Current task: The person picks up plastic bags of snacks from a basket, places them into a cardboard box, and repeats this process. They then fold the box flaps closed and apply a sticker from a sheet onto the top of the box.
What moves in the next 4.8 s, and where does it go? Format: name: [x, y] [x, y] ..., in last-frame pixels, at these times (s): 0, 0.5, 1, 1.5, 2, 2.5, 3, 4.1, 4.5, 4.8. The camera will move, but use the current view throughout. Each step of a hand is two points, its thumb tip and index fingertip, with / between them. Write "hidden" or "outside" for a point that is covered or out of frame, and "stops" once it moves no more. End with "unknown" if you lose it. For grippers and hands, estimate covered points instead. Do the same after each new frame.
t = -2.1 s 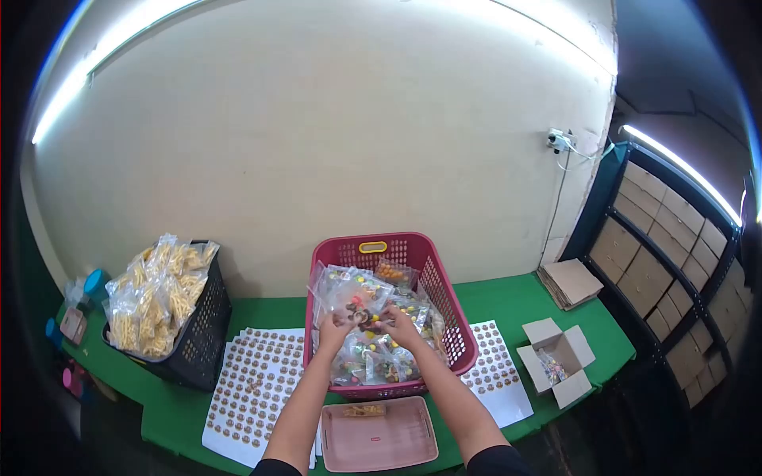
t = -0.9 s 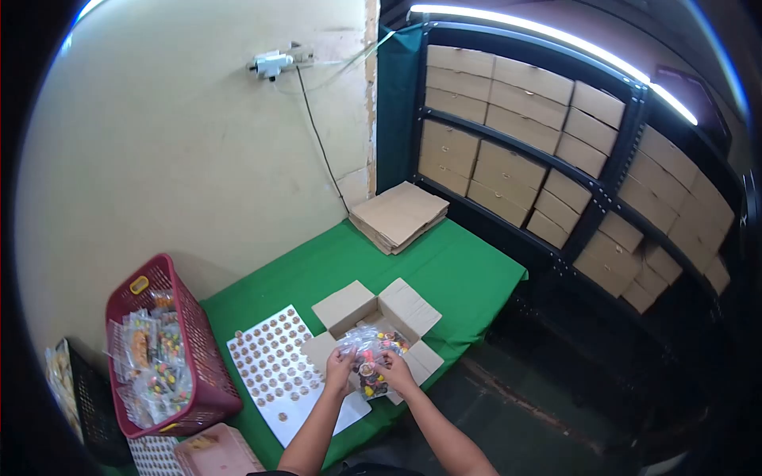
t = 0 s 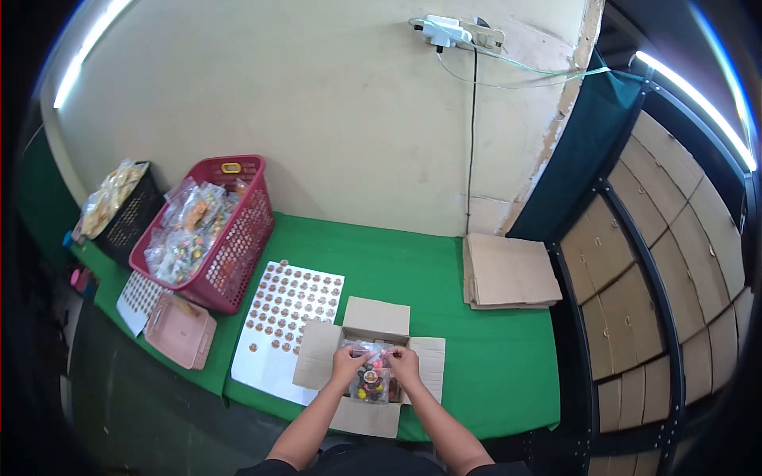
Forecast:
clear bag of colorful candies: [371, 376] [373, 373] [377, 379] [372, 368] [375, 372] [386, 375] [394, 371] [376, 378] stops
left hand: [368, 352]/[366, 354] [360, 350]/[365, 352] [374, 356]/[374, 356] [358, 347]/[363, 350] [369, 358]/[375, 359] [379, 360]/[383, 364] [386, 353]/[391, 357] [357, 359]/[358, 356] [374, 358]/[361, 357] [368, 382]/[352, 369]
right hand: [385, 350]/[385, 353] [384, 353]/[395, 342] [384, 357]/[384, 356] [387, 353]/[394, 350] [374, 366]/[381, 357] [380, 372]/[387, 359] [392, 369]/[400, 353] [375, 365]/[372, 351] [382, 367]/[376, 354] [409, 371]/[409, 360]

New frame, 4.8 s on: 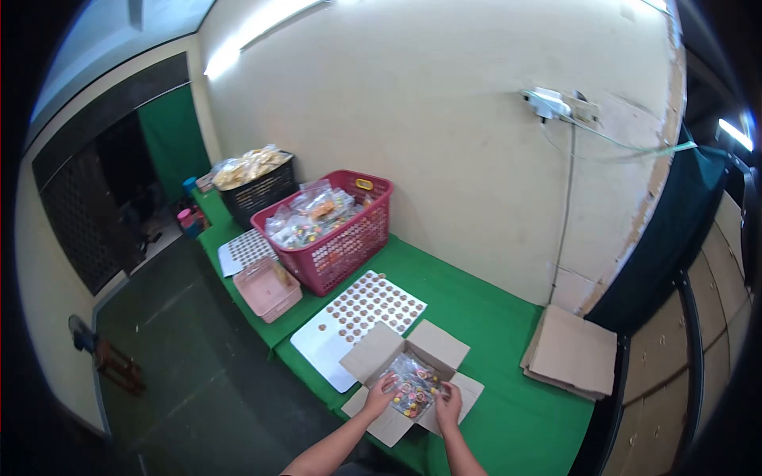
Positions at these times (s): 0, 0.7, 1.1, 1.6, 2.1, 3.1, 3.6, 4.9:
clear bag of colorful candies: hidden hidden hidden [305, 236] [305, 236] [297, 230] [334, 363] [400, 394]
left hand: [398, 388]/[393, 373] [286, 358]/[282, 344] [214, 327]/[212, 320] [197, 263]/[199, 261] [263, 215]/[267, 212] [260, 215]/[271, 213] [313, 343]/[326, 344] [407, 370]/[406, 371]
right hand: [437, 394]/[442, 385] [340, 352]/[345, 341] [273, 302]/[275, 293] [238, 252]/[239, 248] [280, 210]/[284, 208] [274, 222]/[303, 225] [318, 355]/[340, 361] [419, 374]/[422, 375]

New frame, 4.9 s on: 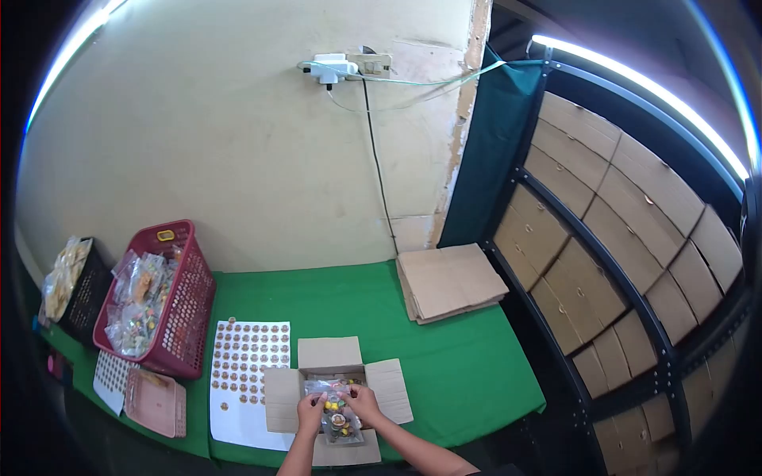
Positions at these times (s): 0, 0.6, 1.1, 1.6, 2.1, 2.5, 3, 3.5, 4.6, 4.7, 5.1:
clear bag of colorful candies: [339, 416] [344, 417] [337, 408] [335, 412] [338, 399] [334, 407] [333, 409] [320, 415] [336, 404] stops
left hand: [326, 396]/[325, 397] [326, 396]/[325, 397] [322, 390]/[329, 391] [315, 392]/[318, 389] [325, 394]/[319, 383] [327, 404]/[332, 404] [326, 405]/[332, 405] [310, 418]/[311, 411] [337, 413]/[313, 407] [332, 421]/[309, 409] [245, 433]/[231, 418]
right hand: [339, 393]/[342, 391] [342, 394]/[343, 390] [331, 396]/[337, 391] [335, 392]/[335, 393] [336, 402]/[337, 389] [330, 413]/[335, 403] [334, 417]/[335, 411] [342, 395]/[333, 378] [344, 399]/[338, 385] [347, 395]/[342, 385] [277, 378]/[278, 371]

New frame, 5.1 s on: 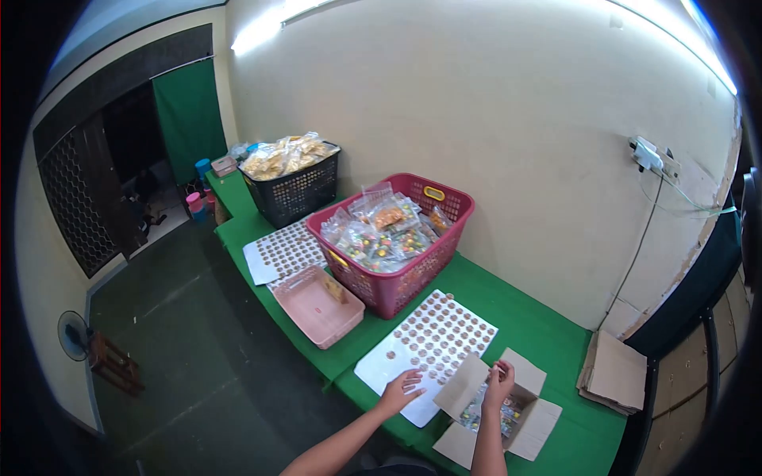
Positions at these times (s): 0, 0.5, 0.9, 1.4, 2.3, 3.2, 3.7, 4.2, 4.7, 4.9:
clear bag of colorful candies: hidden hidden [370, 256] [364, 242] [428, 368] [495, 429] [501, 417] [514, 413] [517, 413] [523, 412]
left hand: [424, 391]/[419, 372] [328, 258]/[326, 242] [347, 220]/[351, 215] [361, 246]/[371, 237] [426, 359]/[436, 362] [507, 413]/[506, 412] [510, 395]/[507, 399] [520, 390]/[517, 394] [512, 386]/[507, 390] [526, 383]/[524, 387]
right hand: [496, 366]/[501, 361] [418, 250]/[422, 244] [365, 236]/[371, 229] [377, 244]/[382, 226] [421, 378]/[440, 375] [510, 420]/[510, 421] [518, 402]/[515, 401] [527, 392]/[522, 395] [537, 393]/[546, 389] [531, 393]/[531, 391]

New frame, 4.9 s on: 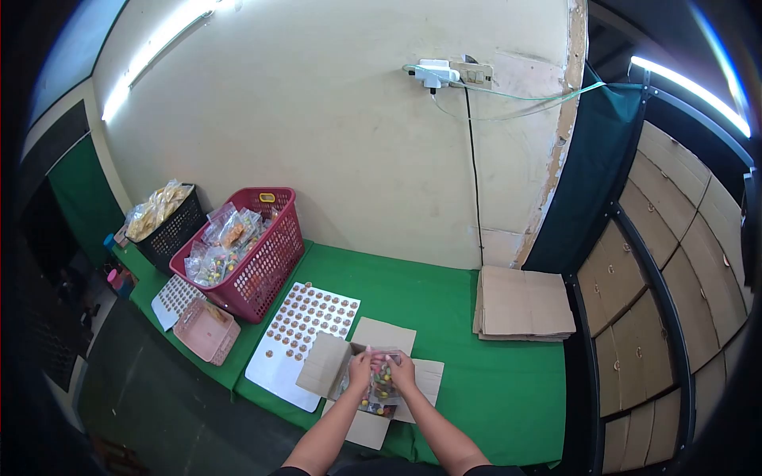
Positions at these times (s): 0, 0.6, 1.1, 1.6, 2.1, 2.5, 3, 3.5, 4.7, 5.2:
clear bag of colorful candies: [382, 378] [372, 380] [366, 374] [362, 378] [369, 379] [373, 378] [349, 399] [362, 394] [368, 387] [368, 387]
left hand: [372, 349]/[377, 353] [373, 354]/[372, 357] [361, 349]/[359, 351] [361, 361]/[368, 363] [368, 364]/[373, 366] [369, 365]/[373, 366] [330, 388]/[335, 387] [354, 389]/[351, 385] [337, 379]/[335, 374] [303, 375]/[307, 368]
right hand: [385, 357]/[388, 356] [382, 355]/[382, 357] [363, 365]/[373, 358] [360, 374]/[369, 367] [364, 376]/[372, 367] [369, 376]/[378, 368] [370, 396]/[368, 369] [377, 393]/[368, 370] [401, 375]/[404, 370] [348, 358]/[350, 355]

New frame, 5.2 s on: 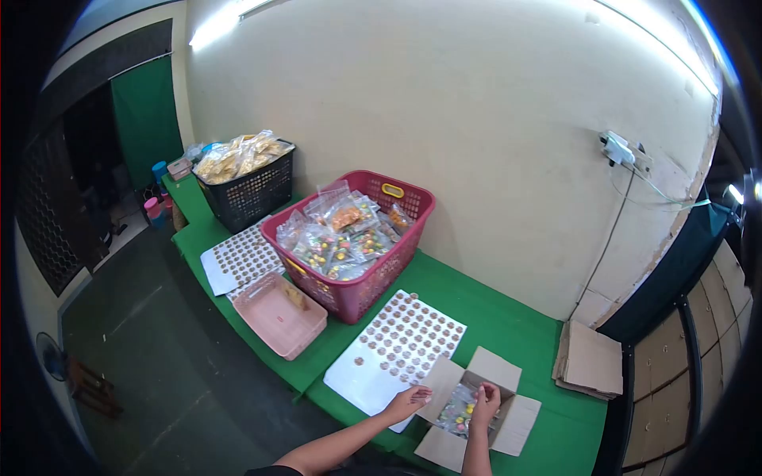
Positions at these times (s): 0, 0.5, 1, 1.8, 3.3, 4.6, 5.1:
clear bag of colorful candies: hidden hidden hidden hidden [444, 392] [495, 412] [502, 412]
clear bag of orange snacks: [344, 217] [344, 217] [344, 217] [339, 219] [328, 260] stops
left hand: [428, 400]/[430, 392] [309, 318]/[312, 311] [273, 207]/[276, 203] [325, 202]/[333, 189] [442, 388]/[447, 382] [498, 385]/[496, 391] [505, 388]/[501, 389]
right hand: [481, 388]/[483, 386] [403, 302]/[404, 299] [365, 204]/[369, 202] [359, 225]/[369, 220] [432, 401]/[448, 403] [514, 392]/[510, 393] [517, 387]/[512, 390]

